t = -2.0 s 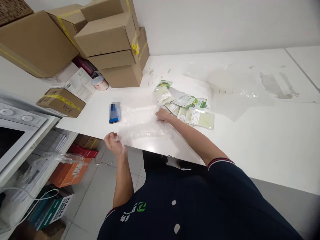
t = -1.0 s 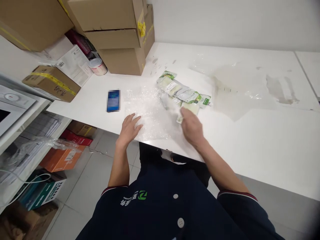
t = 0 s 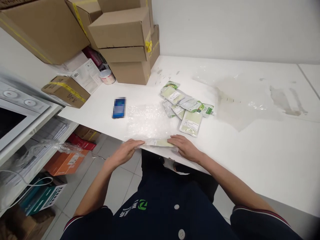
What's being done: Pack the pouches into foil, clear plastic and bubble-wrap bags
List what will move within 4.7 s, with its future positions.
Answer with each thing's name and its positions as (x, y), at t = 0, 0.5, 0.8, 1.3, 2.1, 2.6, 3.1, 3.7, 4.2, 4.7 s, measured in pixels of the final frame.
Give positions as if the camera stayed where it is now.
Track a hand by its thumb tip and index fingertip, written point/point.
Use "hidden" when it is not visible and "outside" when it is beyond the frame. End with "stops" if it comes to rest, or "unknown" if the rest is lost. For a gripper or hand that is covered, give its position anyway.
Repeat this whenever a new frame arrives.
green and white pouch with label: (158, 142) (159, 129) (158, 128) (161, 130) (156, 128) (158, 118) (143, 108) (144, 102) (144, 105) (144, 105)
clear bubble-wrap bag: (149, 124) (148, 121) (149, 122) (157, 129) (153, 127) (158, 118) (143, 108) (144, 102) (144, 105) (144, 105)
clear bubble-wrap bag: hidden hidden hidden hidden hidden hidden hidden (245, 108) (209, 124) (171, 133)
left hand: (137, 145)/(146, 141) (149, 137)/(154, 126) (147, 136)/(155, 125) (144, 129)/(150, 124) (142, 134)/(148, 122) (154, 120)/(155, 114) (141, 106)/(133, 101) (150, 106)/(146, 99) (192, 136)/(183, 112) unknown
right hand: (174, 145)/(167, 141) (169, 125)/(171, 125) (164, 137)/(162, 124) (170, 131)/(169, 131) (160, 140)/(159, 123) (160, 128)/(164, 115) (144, 132)/(145, 120) (244, 118)/(238, 116) (235, 114)/(227, 126) (184, 134)/(186, 139)

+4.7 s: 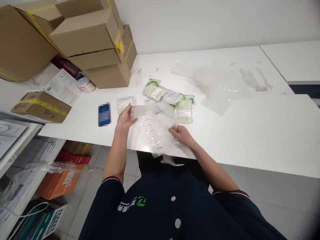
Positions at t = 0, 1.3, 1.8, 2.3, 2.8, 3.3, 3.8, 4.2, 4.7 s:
silver-backed green pouch: (183, 111) (164, 138) (162, 139) (162, 143) (159, 135) (156, 134) (148, 131) (150, 136) (153, 132)
clear bubble-wrap bag: (158, 130) (156, 125) (156, 124) (157, 127) (155, 127) (152, 128) (146, 130) (149, 135) (152, 132)
right hand: (169, 129)/(172, 133) (174, 132)/(176, 136) (179, 148)/(170, 135) (178, 142)/(174, 142) (169, 134)/(168, 126) (168, 132)/(165, 131) (154, 123)/(159, 120) (145, 131)/(150, 125) (155, 124)/(157, 119)

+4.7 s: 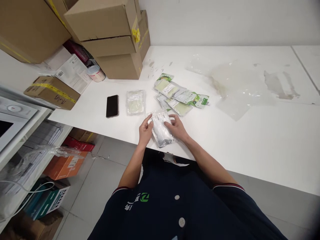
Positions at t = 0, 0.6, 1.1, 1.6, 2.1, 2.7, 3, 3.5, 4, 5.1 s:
silver-backed green pouch: (162, 129) (162, 134) (143, 123) (139, 114) (139, 117) stops
green pouch with fruit picture: (186, 97) (186, 97) (186, 97) (186, 97) (186, 97) (186, 97) (186, 97) (191, 93) (217, 134) (202, 138)
clear bubble-wrap bag: (162, 129) (162, 134) (143, 123) (139, 114) (139, 117) stops
clear bubble-wrap bag: hidden hidden hidden (243, 98) (195, 127) (197, 126) (196, 129) (197, 131) (216, 125) (205, 130)
left hand: (153, 121)/(149, 114) (155, 122)/(154, 118) (151, 128)/(145, 119) (148, 125)/(145, 117) (175, 114)/(177, 115) (169, 123)/(166, 121) (168, 141)/(161, 146) (172, 155)/(178, 139) (194, 146)/(192, 143) (192, 126)/(194, 123)
right hand: (165, 122)/(167, 117) (166, 123)/(164, 120) (144, 115)/(146, 113) (220, 109)/(226, 105) (204, 129)/(203, 130) (230, 127)/(223, 134) (204, 119)/(204, 120) (199, 88)/(195, 86) (233, 133)/(225, 135) (217, 137)/(214, 144)

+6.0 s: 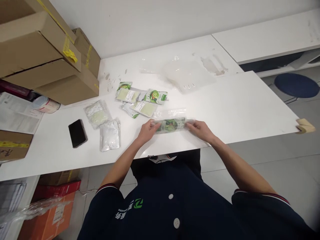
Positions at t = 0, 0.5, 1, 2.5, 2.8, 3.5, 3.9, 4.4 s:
green pouch with fruit picture: (171, 125) (170, 121) (170, 127) (136, 137) (125, 134) stops
clear bubble-wrap bag: (171, 121) (170, 120) (171, 125) (136, 137) (125, 134) stops
clear bubble-wrap bag: hidden hidden hidden hidden hidden (197, 91) (202, 125) (172, 125)
left hand: (160, 128)/(159, 127) (168, 115)/(164, 109) (172, 120)/(164, 123) (135, 133)/(131, 125) (138, 135)/(136, 125) (143, 119)/(139, 110) (171, 113)/(175, 116) (152, 107)/(153, 111)
right hand: (187, 127)/(183, 127) (182, 117)/(182, 119) (186, 114)/(190, 113) (136, 126)/(138, 125) (149, 107)/(152, 107) (223, 61)/(214, 74) (207, 84)/(196, 97) (214, 103)/(215, 105)

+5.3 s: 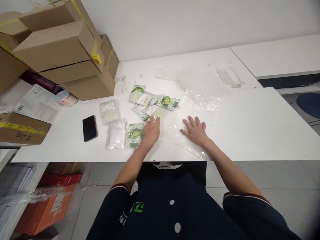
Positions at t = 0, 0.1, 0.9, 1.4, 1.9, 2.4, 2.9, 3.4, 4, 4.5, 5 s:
silver-backed green pouch: (157, 113) (156, 112) (191, 123) (193, 133) (194, 132) (207, 125) (185, 135) (186, 139) (184, 135) (186, 136) (183, 123)
clear bubble-wrap bag: (196, 123) (197, 123) (197, 122) (197, 122) (197, 122) (197, 122) (197, 122) (195, 124) (191, 126) (187, 128) (182, 123)
left hand: (157, 125)/(159, 120) (154, 119)/(157, 115) (130, 136)/(132, 135) (96, 138)/(88, 136) (84, 141)/(77, 142) (171, 143)/(172, 133) (173, 145)/(173, 136) (172, 142)/(176, 142) (176, 126)/(175, 122) (177, 137)/(177, 131) (176, 122)/(175, 114)
right hand: (180, 129)/(183, 119) (183, 130)/(185, 121) (196, 132)/(198, 132) (200, 140)/(203, 139) (200, 139)/(203, 139) (217, 130)/(217, 128) (196, 132)/(195, 131) (193, 153)/(187, 142) (189, 142)/(186, 131) (202, 138)/(190, 135) (191, 119)/(189, 116)

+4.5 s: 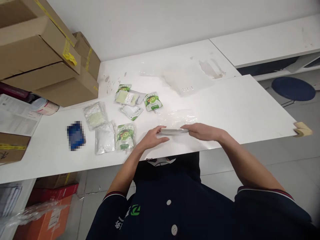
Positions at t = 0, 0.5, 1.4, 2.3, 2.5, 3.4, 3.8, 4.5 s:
silver-backed green pouch: (174, 131) (171, 120) (170, 127) (142, 143) (101, 137) (113, 129) stops
clear bubble-wrap bag: (175, 124) (171, 120) (171, 125) (142, 143) (101, 137) (113, 129) stops
clear bubble-wrap bag: (185, 79) (185, 79) (185, 79) (185, 79) (185, 79) (182, 79) (179, 91) (160, 120)
left hand: (166, 134)/(166, 128) (164, 119)/(162, 111) (169, 126)/(165, 114) (138, 133)/(132, 124) (97, 128)/(85, 120) (111, 121)/(110, 118) (143, 118)/(143, 114) (156, 117)/(156, 123)
right hand: (190, 132)/(179, 130) (179, 114)/(177, 112) (177, 120)/(176, 113) (145, 130)/(148, 130) (141, 128)/(142, 126) (182, 95)/(188, 87) (193, 95)/(193, 98) (174, 128)/(178, 109)

